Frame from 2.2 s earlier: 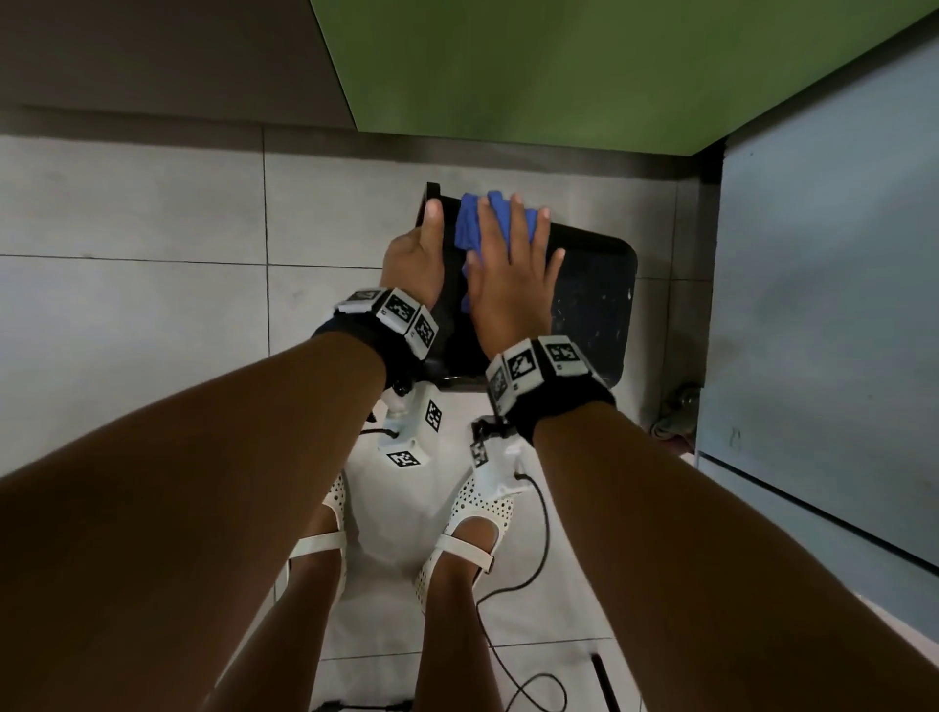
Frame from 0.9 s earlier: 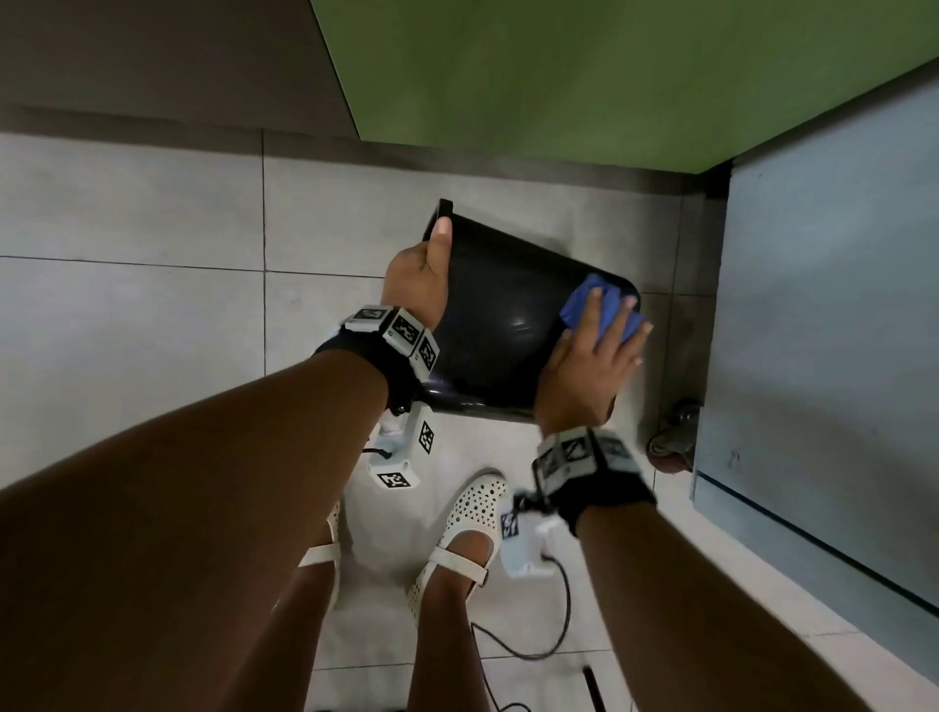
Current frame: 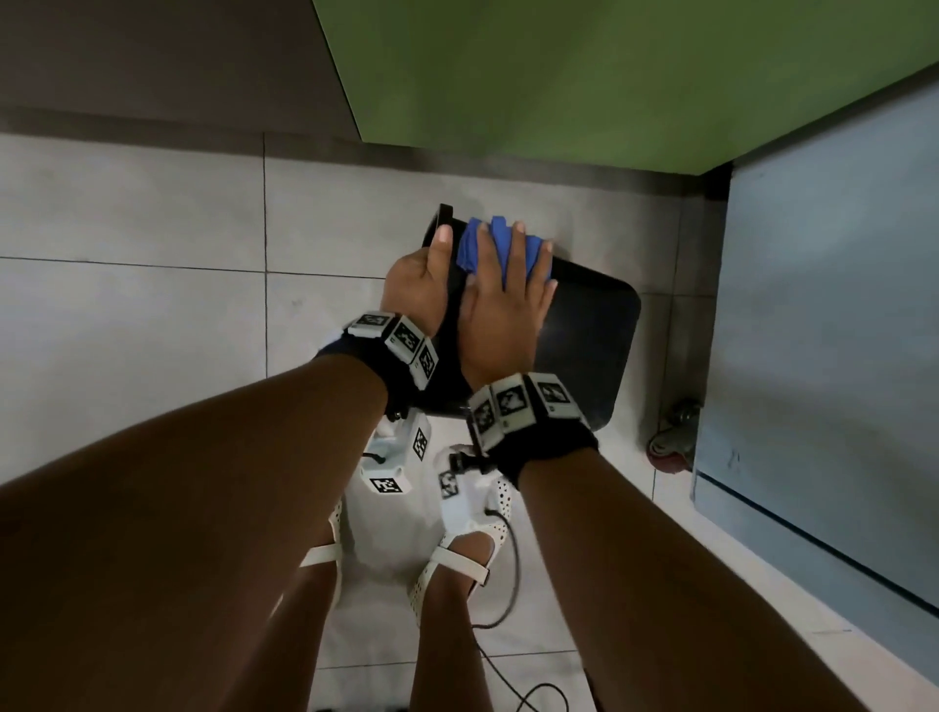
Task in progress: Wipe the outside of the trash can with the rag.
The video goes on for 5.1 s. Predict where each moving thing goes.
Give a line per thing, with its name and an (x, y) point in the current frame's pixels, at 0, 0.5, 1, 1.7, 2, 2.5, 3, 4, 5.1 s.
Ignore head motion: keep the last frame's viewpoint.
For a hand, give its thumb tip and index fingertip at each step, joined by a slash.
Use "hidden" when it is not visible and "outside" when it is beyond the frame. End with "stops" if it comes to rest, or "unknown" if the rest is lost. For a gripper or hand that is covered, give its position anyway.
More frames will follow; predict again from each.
black trash can: (528, 326) (521, 325) (513, 302) (523, 307) (539, 297) (531, 288) (548, 284) (544, 287) (511, 288)
blue rag: (496, 247) (611, 314) (576, 272) (622, 301) (510, 238) (625, 277) (489, 254) (492, 240) (616, 260)
left hand: (441, 220)/(459, 252) (439, 225)/(461, 287) (411, 307)/(434, 362) (426, 255)/(443, 330) (424, 241)/(422, 255) (431, 206)/(418, 226) (437, 194)/(431, 223) (459, 211)/(468, 272) (435, 205)/(449, 264)
right hand: (469, 273)/(482, 221) (581, 335)/(611, 299) (544, 291)/(577, 243) (607, 322)/(629, 282) (497, 259)/(510, 211) (618, 297)/(633, 256) (462, 297)/(469, 232) (464, 274)/(471, 221) (597, 258)/(626, 224)

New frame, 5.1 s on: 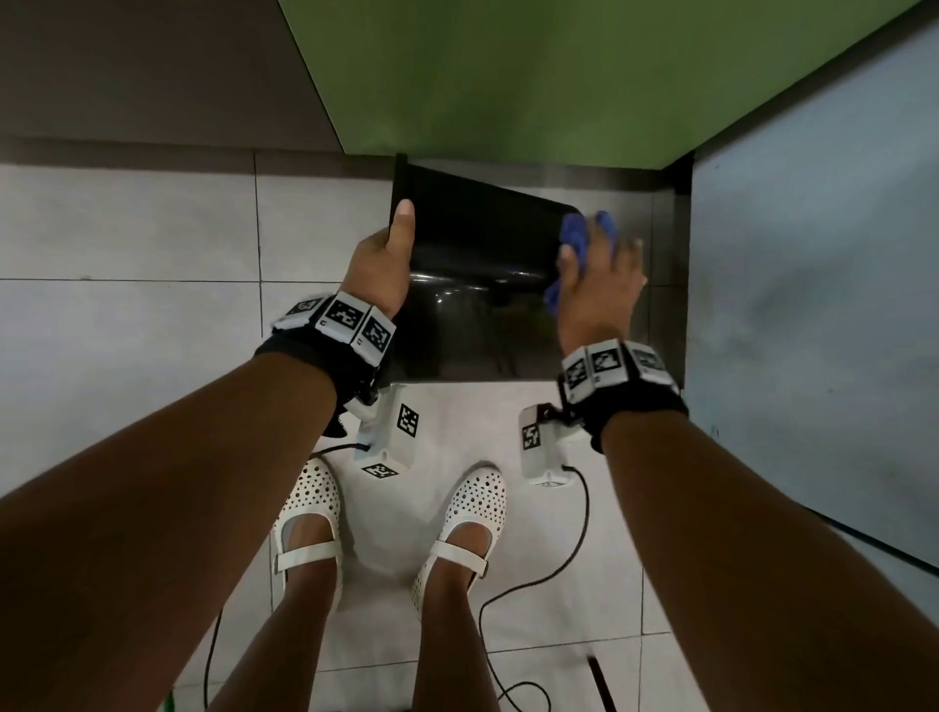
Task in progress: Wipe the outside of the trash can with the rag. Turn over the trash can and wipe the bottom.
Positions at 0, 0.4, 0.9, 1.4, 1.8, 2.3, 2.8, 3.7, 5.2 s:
black trash can: (484, 276) (489, 286) (479, 274) (494, 285) (496, 298) (490, 321) (473, 325) (482, 322) (490, 342)
blue rag: (582, 247) (615, 296) (635, 341) (637, 336) (604, 326) (590, 327) (420, 238) (549, 239) (471, 224)
left hand: (409, 202)/(426, 257) (409, 203)/(429, 248) (322, 236)/(383, 246) (359, 310)/(333, 272) (396, 251)/(410, 269) (389, 283)/(441, 299) (391, 287)/(387, 265) (437, 218)/(451, 216) (447, 259)/(439, 243)
right hand: (564, 246)/(590, 213) (631, 278)/(626, 275) (641, 318)/(628, 320) (634, 289)/(605, 285) (590, 294)/(583, 283) (566, 301)/(575, 287) (410, 239)/(410, 192) (535, 250)/(548, 208) (466, 225)/(483, 204)

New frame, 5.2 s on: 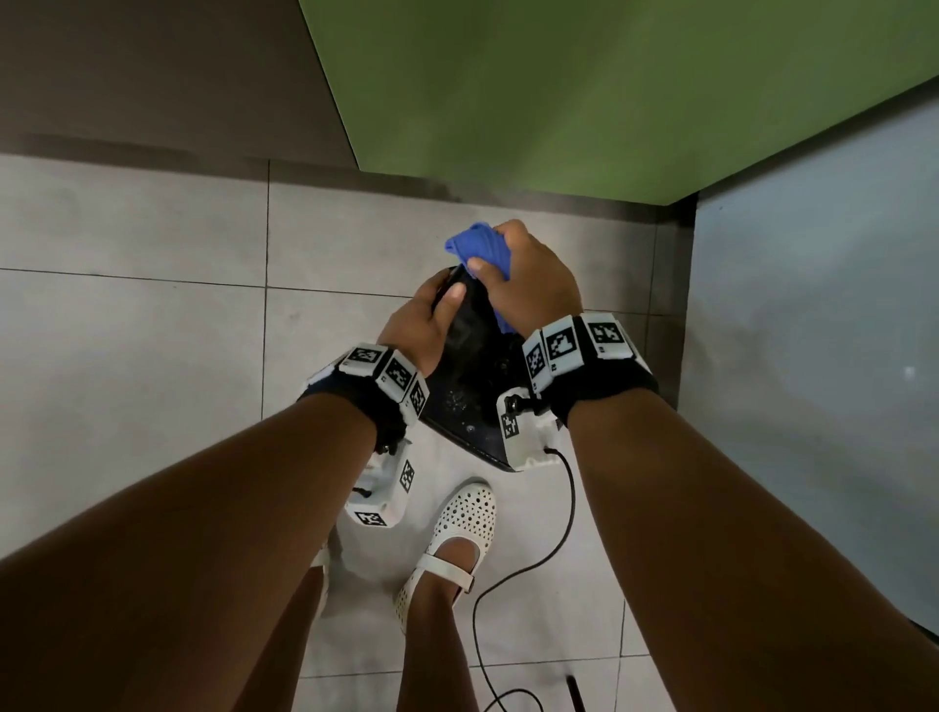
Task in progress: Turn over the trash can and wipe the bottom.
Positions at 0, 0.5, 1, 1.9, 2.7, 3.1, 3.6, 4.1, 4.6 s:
black trash can: (491, 367) (504, 366) (492, 365) (494, 354) (499, 341) (496, 341) (515, 329) (502, 334) (501, 335)
blue rag: (481, 252) (588, 327) (493, 257) (558, 292) (484, 228) (493, 228) (595, 276) (531, 232) (547, 244)
left hand: (455, 285)/(448, 267) (465, 288)/(461, 266) (459, 288)/(454, 266) (453, 281)/(448, 262) (455, 259)/(412, 237) (466, 247)/(465, 238) (463, 254)/(455, 245) (452, 244)/(453, 242) (445, 247)/(449, 246)
right hand: (476, 254)/(494, 234) (583, 334)/(601, 324) (490, 265)/(502, 238) (543, 305)/(575, 269) (491, 238)/(483, 191) (486, 242)/(505, 198) (594, 284)/(615, 261) (536, 243)/(541, 208) (529, 262)/(557, 215)

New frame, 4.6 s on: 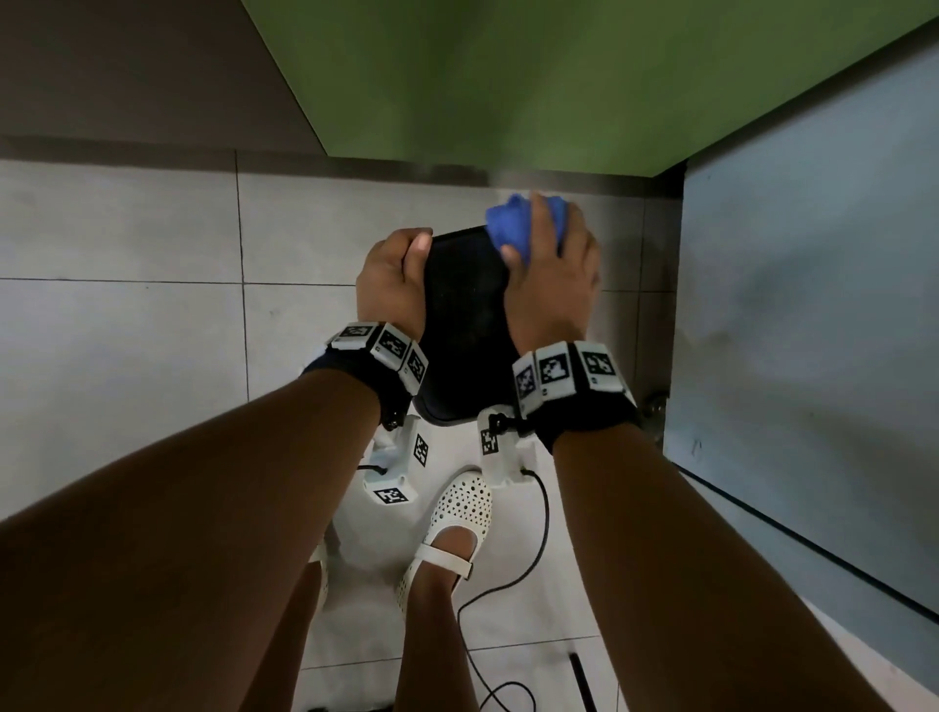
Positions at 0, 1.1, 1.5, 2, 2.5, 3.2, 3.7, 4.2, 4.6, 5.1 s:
black trash can: (481, 323) (479, 312) (485, 312) (485, 310) (488, 312) (476, 308) (495, 307) (495, 308) (490, 305) (489, 315)
blue rag: (524, 225) (508, 231) (488, 309) (495, 332) (469, 295) (500, 214) (575, 339) (478, 207) (557, 193) (573, 235)
left hand: (416, 233)/(423, 232) (408, 215)/(417, 210) (407, 217)/(425, 211) (408, 215)/(429, 210) (405, 216)/(431, 214) (410, 218)/(435, 218) (411, 216)/(433, 213) (416, 216)/(437, 218) (412, 217)/(433, 214) (393, 203)/(463, 245)
right hand: (506, 245)/(533, 194) (510, 261)/(502, 205) (454, 348)/(456, 292) (455, 362)/(466, 310) (430, 325)/(457, 274) (478, 230)/(498, 183) (552, 344)/(602, 322) (442, 203)/(452, 166) (556, 193)/(561, 199) (587, 243)/(580, 248)

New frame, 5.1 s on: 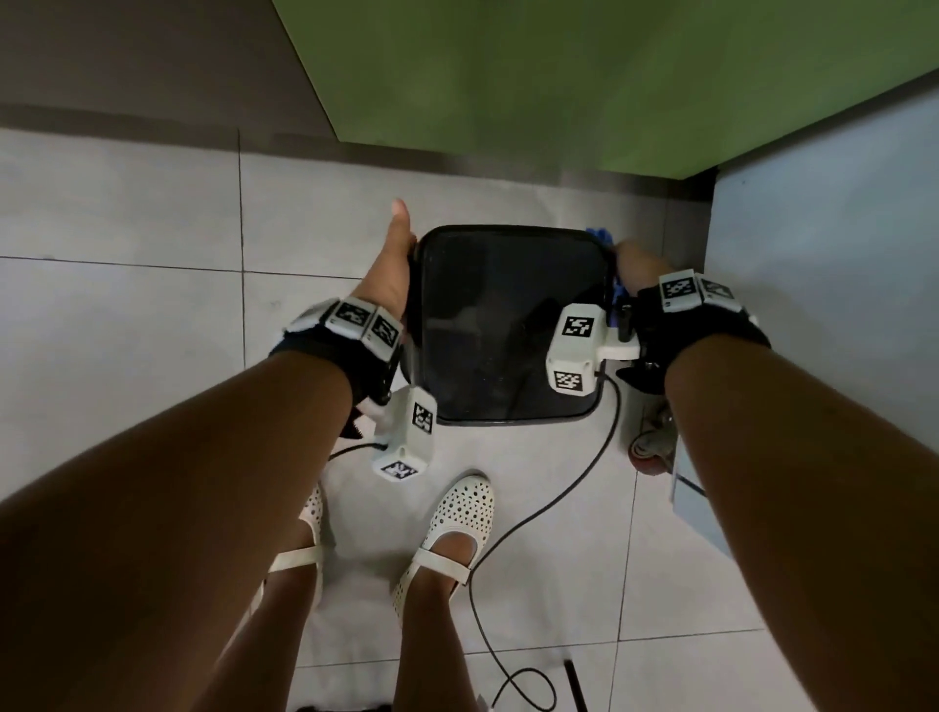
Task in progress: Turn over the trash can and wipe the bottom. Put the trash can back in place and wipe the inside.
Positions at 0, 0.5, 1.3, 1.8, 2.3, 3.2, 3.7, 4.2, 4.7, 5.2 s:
black trash can: (508, 323) (493, 362) (495, 307) (506, 317) (498, 374) (498, 383) (495, 394) (499, 376) (473, 378) (472, 382)
blue rag: (602, 241) (596, 289) (584, 417) (554, 455) (572, 499) (459, 262) (511, 280) (546, 256) (497, 236) (493, 242)
left hand: (411, 197)/(485, 247) (446, 259)/(448, 311) (414, 429)/(390, 322) (378, 423)/(386, 376) (379, 408)/(387, 377) (415, 275)/(432, 246) (428, 279)/(444, 269) (419, 272)/(419, 261) (443, 255)/(441, 250) (452, 269)/(458, 245)
right hand: (615, 249)/(610, 255) (589, 281)/(574, 315) (561, 416)/(569, 355) (561, 443)/(550, 429) (586, 467)/(597, 443) (448, 281)/(438, 184) (518, 295)/(507, 240) (566, 278)/(551, 222) (502, 268)/(518, 193) (504, 262)/(504, 194)

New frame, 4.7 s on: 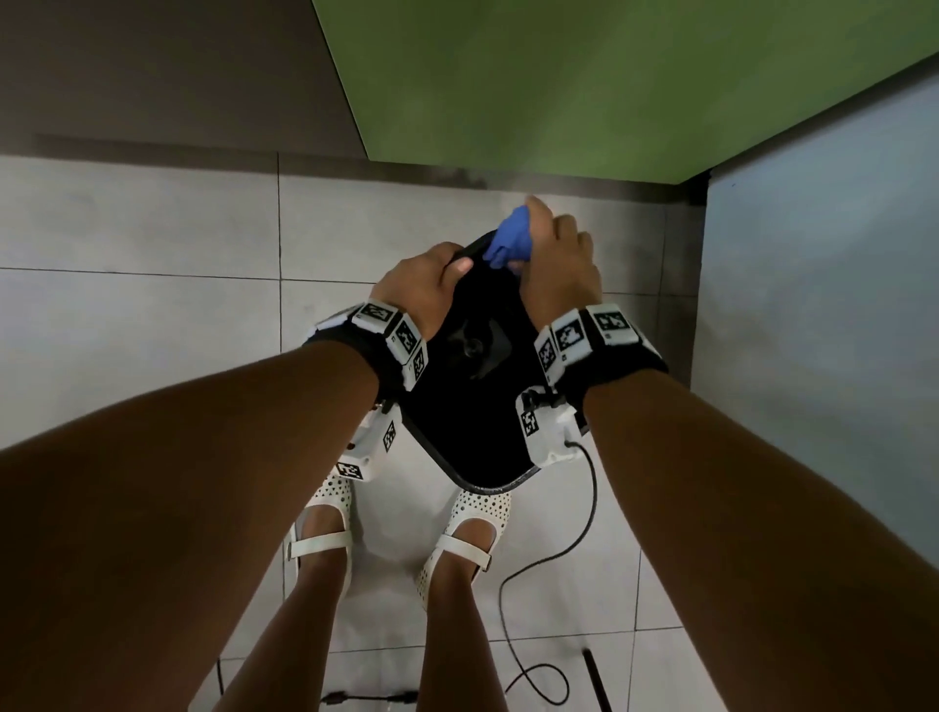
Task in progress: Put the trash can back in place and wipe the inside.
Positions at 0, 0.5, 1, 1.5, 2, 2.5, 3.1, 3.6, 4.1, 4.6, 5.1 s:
black trash can: (491, 364) (491, 367) (520, 370) (495, 362) (499, 365) (498, 361) (502, 364) (503, 341) (495, 347) stops
blue rag: (511, 238) (507, 243) (606, 318) (506, 247) (504, 249) (558, 269) (574, 295) (503, 250) (519, 248) (580, 249) (581, 257)
left hand: (464, 254)/(461, 252) (472, 266)/(476, 247) (460, 281)/(462, 275) (481, 240)/(474, 232) (482, 259)/(481, 271) (480, 258)/(483, 269) (482, 260)/(478, 270) (420, 244)/(419, 229) (442, 217)/(440, 256) (443, 219)/(437, 254) (437, 218)/(429, 252)
right hand: (516, 266)/(528, 200) (517, 260)/(515, 202) (608, 340)/(631, 302) (512, 269)/(490, 212) (493, 243)/(500, 215) (572, 249)/(595, 225) (582, 287)/(611, 266) (517, 221)/(503, 208) (498, 234)/(519, 220) (524, 228)/(532, 213) (576, 251)/(603, 224)

